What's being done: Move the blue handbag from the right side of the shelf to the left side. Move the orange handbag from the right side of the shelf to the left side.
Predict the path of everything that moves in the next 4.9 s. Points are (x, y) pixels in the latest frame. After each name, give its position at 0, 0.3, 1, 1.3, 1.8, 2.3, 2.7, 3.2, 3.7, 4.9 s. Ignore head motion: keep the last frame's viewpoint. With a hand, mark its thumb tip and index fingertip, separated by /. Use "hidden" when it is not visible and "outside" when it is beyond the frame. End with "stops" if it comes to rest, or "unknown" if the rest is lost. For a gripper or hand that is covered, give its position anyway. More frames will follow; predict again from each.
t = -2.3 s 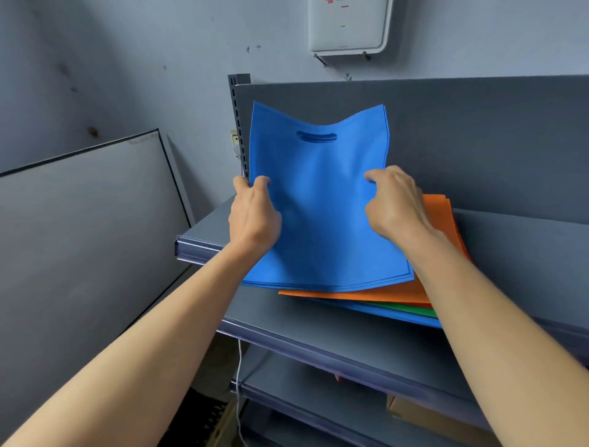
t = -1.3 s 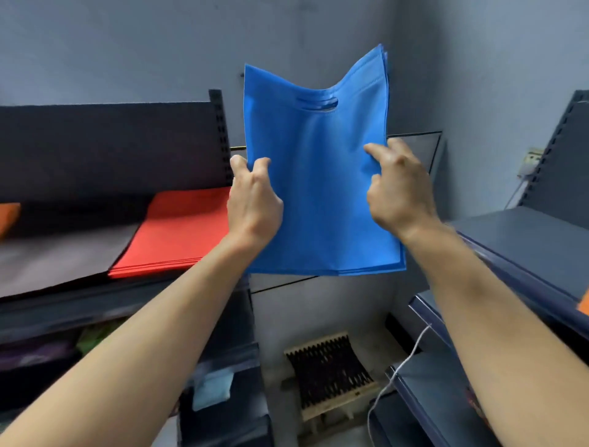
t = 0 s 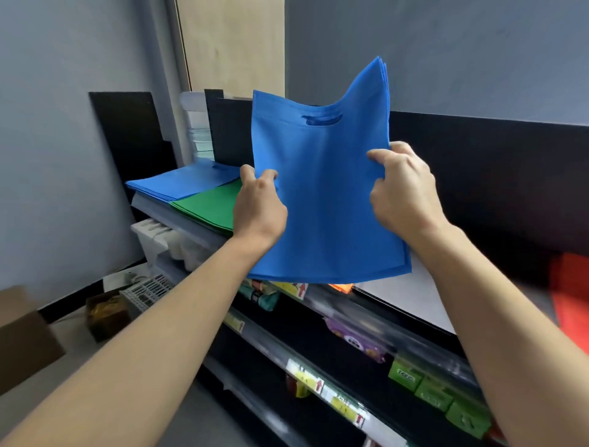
blue fabric handbags: (324, 189) (223, 174) (169, 148) (178, 151) (191, 178) (198, 183) (198, 183) hidden hidden hidden
left hand: (261, 197)/(270, 170) (164, 177)/(176, 154) (121, 147)/(130, 132) (138, 147)/(147, 137) (163, 161)/(174, 157) (192, 147)/(205, 143) (234, 129)/(251, 120) unknown
right hand: (387, 181)/(374, 153) (262, 161)/(257, 136) (195, 140)/(193, 127) (195, 145)/(199, 137) (202, 171)/(209, 167) (203, 149)/(212, 145) (244, 142)/(258, 129) unknown

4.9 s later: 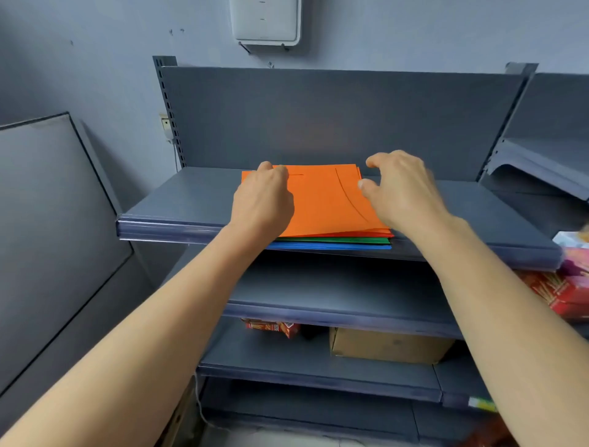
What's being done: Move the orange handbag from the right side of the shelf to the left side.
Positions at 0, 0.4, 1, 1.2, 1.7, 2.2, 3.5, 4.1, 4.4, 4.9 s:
orange fabric handbags: (318, 200) (318, 200) (319, 205) (322, 205) (323, 205) (330, 204) (327, 202) (328, 203) (322, 201) (280, 203)
left hand: (274, 185)/(277, 179) (267, 206)/(260, 207) (286, 203)/(275, 198) (294, 201)/(281, 200) (297, 205)/(278, 198) (292, 195)/(296, 196) (287, 192)/(293, 191) (290, 195)/(299, 194) (276, 187)/(281, 189) (229, 197)/(234, 198)
right hand: (363, 175)/(371, 163) (355, 189)/(365, 182) (338, 208)/(356, 195) (340, 209)/(356, 196) (344, 209)/(356, 193) (345, 209)/(355, 195) (345, 208)/(355, 194) (345, 208)/(356, 192) (340, 205)/(352, 188) (299, 200)/(313, 180)

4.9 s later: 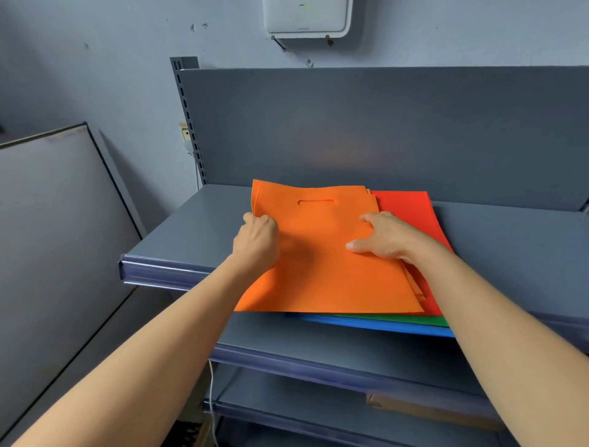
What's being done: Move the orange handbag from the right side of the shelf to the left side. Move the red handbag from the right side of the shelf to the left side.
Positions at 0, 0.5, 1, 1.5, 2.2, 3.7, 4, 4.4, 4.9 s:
orange fabric handbags: (319, 247) (313, 229) (201, 243) outside hidden hidden hidden hidden hidden
left hand: (255, 238)/(261, 238) (248, 218)/(255, 210) (36, 328)/(57, 271) unknown
right hand: (345, 244)/(363, 213) (367, 209)/(354, 181) (282, 241)/(243, 185) unknown

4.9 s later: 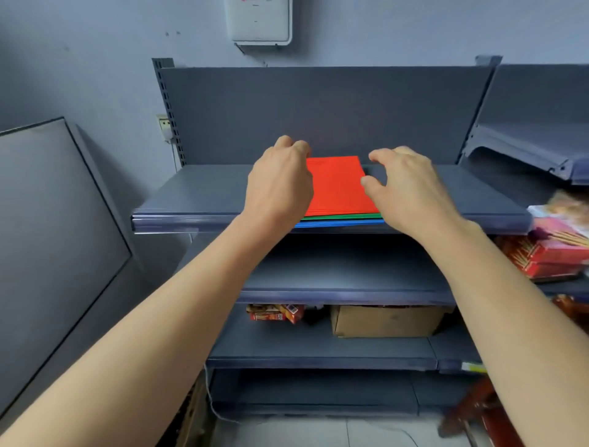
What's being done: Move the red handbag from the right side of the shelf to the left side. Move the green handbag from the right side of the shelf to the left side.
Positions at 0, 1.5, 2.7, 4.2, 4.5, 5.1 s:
red fabric handbags: (333, 186) (319, 185) (280, 188) outside hidden hidden
left hand: (291, 165)/(299, 157) (279, 196)/(281, 196) (238, 190)/(237, 185) unknown
right hand: (365, 172)/(372, 155) (335, 200)/(347, 187) (304, 189)/(319, 174) outside outside outside

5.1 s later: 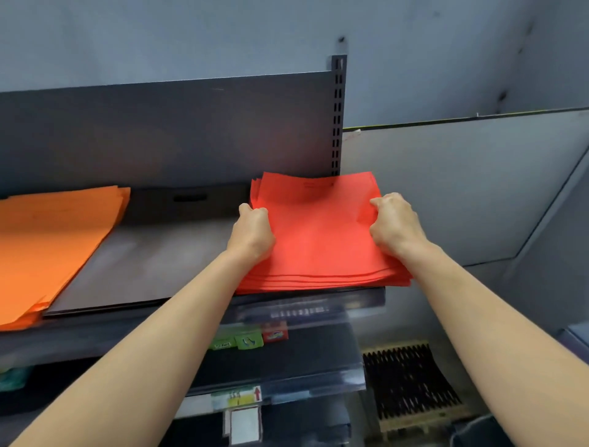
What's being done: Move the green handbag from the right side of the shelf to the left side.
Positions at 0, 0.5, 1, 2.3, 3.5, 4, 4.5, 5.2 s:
red fabric handbags: (319, 230) (300, 241) stops
left hand: (257, 230)/(261, 219) (418, 172)/(429, 152) outside outside outside outside outside outside
right hand: (381, 220)/(373, 205) (488, 182)/(494, 162) unknown

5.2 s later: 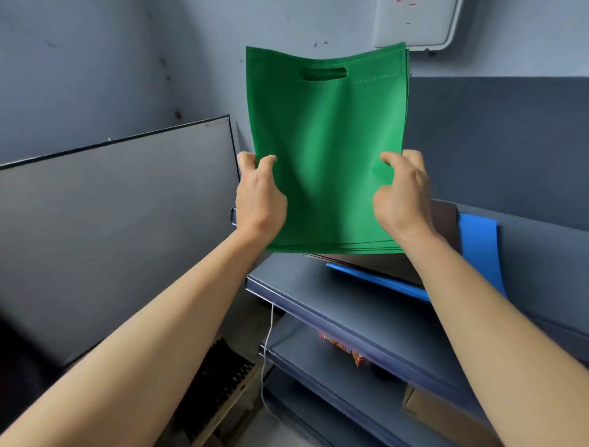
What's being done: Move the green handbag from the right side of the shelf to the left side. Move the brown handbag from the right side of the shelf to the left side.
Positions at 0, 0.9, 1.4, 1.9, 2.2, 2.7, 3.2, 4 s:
green fabric handbags: (327, 157) outside hidden hidden hidden hidden hidden hidden
left hand: (258, 193)/(269, 157) outside unknown
right hand: (396, 187)/(388, 151) outside unknown

